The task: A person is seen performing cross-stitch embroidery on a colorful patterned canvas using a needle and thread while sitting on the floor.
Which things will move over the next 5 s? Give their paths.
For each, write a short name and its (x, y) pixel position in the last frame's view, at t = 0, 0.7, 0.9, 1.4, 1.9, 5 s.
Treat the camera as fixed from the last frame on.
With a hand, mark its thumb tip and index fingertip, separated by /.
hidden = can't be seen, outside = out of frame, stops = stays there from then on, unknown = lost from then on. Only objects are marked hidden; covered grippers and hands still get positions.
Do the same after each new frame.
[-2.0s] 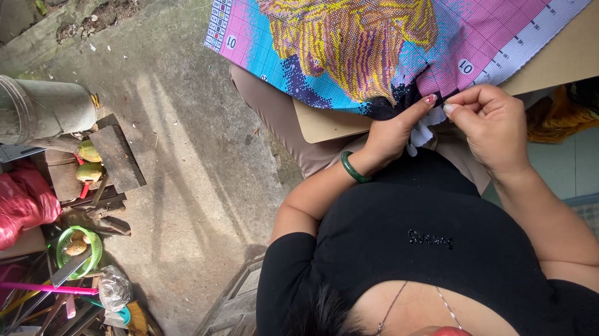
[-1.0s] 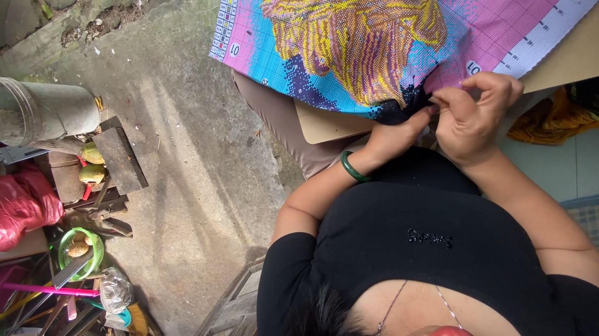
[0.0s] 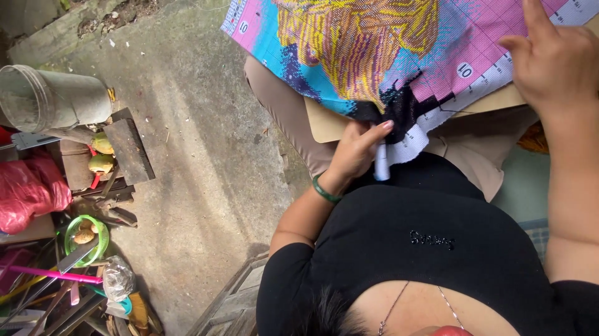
colorful cross-stitch canvas: (398, 56) (405, 50) (400, 41) (419, 37) (415, 39) (393, 49)
needle with black thread: (459, 111) (447, 107) (442, 108) (432, 110) (431, 108) (448, 103)
left hand: (385, 125)/(392, 114) (306, 103)/(281, 91) (453, 87)/(453, 40) (396, 85)/(397, 46) (331, 80)/(315, 49) (315, 142)/(321, 120)
right hand: (515, 31)/outside (521, 5)/outside (523, 3)/outside (520, 6)/outside (519, 0)/outside (529, 18)/(534, 1)

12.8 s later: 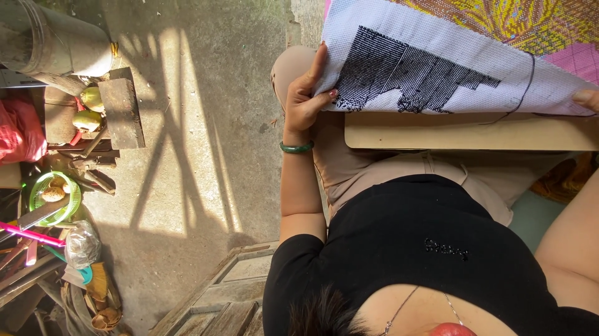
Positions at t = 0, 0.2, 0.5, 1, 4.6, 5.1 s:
left hand: (334, 95)/(322, 51) (336, 95)/(323, 50) (335, 95)/(322, 49) (336, 94)/(321, 47) (331, 102)/(304, 47) (333, 100)/(308, 47)

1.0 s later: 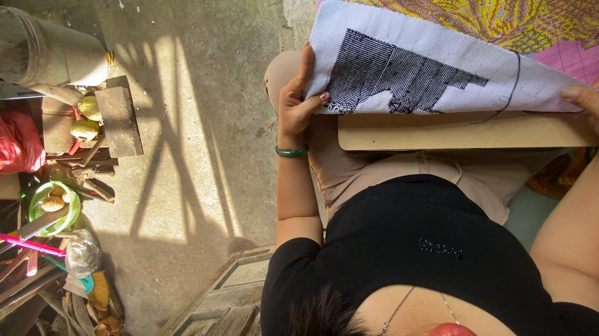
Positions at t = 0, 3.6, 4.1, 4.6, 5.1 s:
colorful cross-stitch canvas: (445, 56) (438, 59) (432, 58) (422, 75) (421, 78)
needle with black thread: (514, 87) hidden hidden hidden (432, 142)
left hand: (327, 97)/(309, 52) (322, 105)/(292, 52) (323, 103)/(297, 53) (317, 112)/(306, 121) (291, 135)/(300, 138)

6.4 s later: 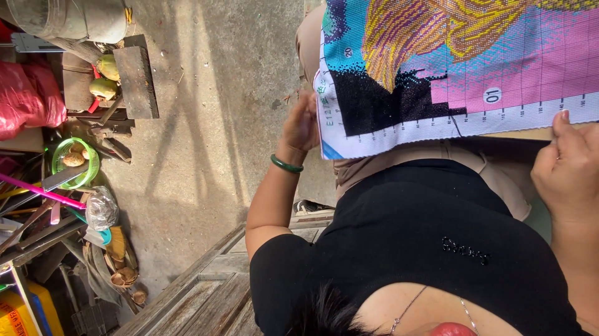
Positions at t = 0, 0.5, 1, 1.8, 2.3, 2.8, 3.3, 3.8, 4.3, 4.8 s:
colorful cross-stitch canvas: (454, 67) (463, 62) (472, 59) (475, 64) stops
needle with black thread: (458, 129) (458, 129) (465, 120) hidden hidden (528, 141) (464, 117) (462, 116) stops
left hand: (304, 94)/(308, 112) (409, 162)/(412, 158) (446, 106)/(456, 116) (456, 88)/(460, 89) (456, 91)/(466, 91) (453, 102)/(471, 106) (452, 106)/(471, 125) (453, 108)/(467, 129) (457, 108)/(474, 132) (454, 105)/(466, 110)
right hand: (566, 133)/(561, 115) (549, 128)/(559, 113) (548, 132)/(557, 113) unknown

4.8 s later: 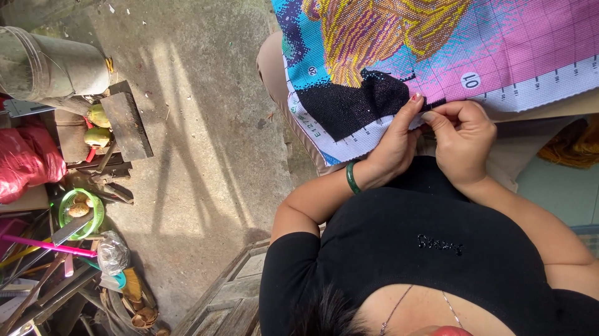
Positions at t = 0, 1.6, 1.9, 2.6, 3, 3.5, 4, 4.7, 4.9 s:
needle with black thread: (423, 112) hidden (501, 103) (434, 108) stops
left hand: (416, 102)/(430, 105) (420, 103)/(428, 90) (416, 99)/(426, 86) (414, 99)/(434, 113) (414, 99)/(438, 114) (415, 100)/(437, 112) (414, 101)/(435, 116) (415, 100)/(432, 107) (417, 100)/(435, 107)

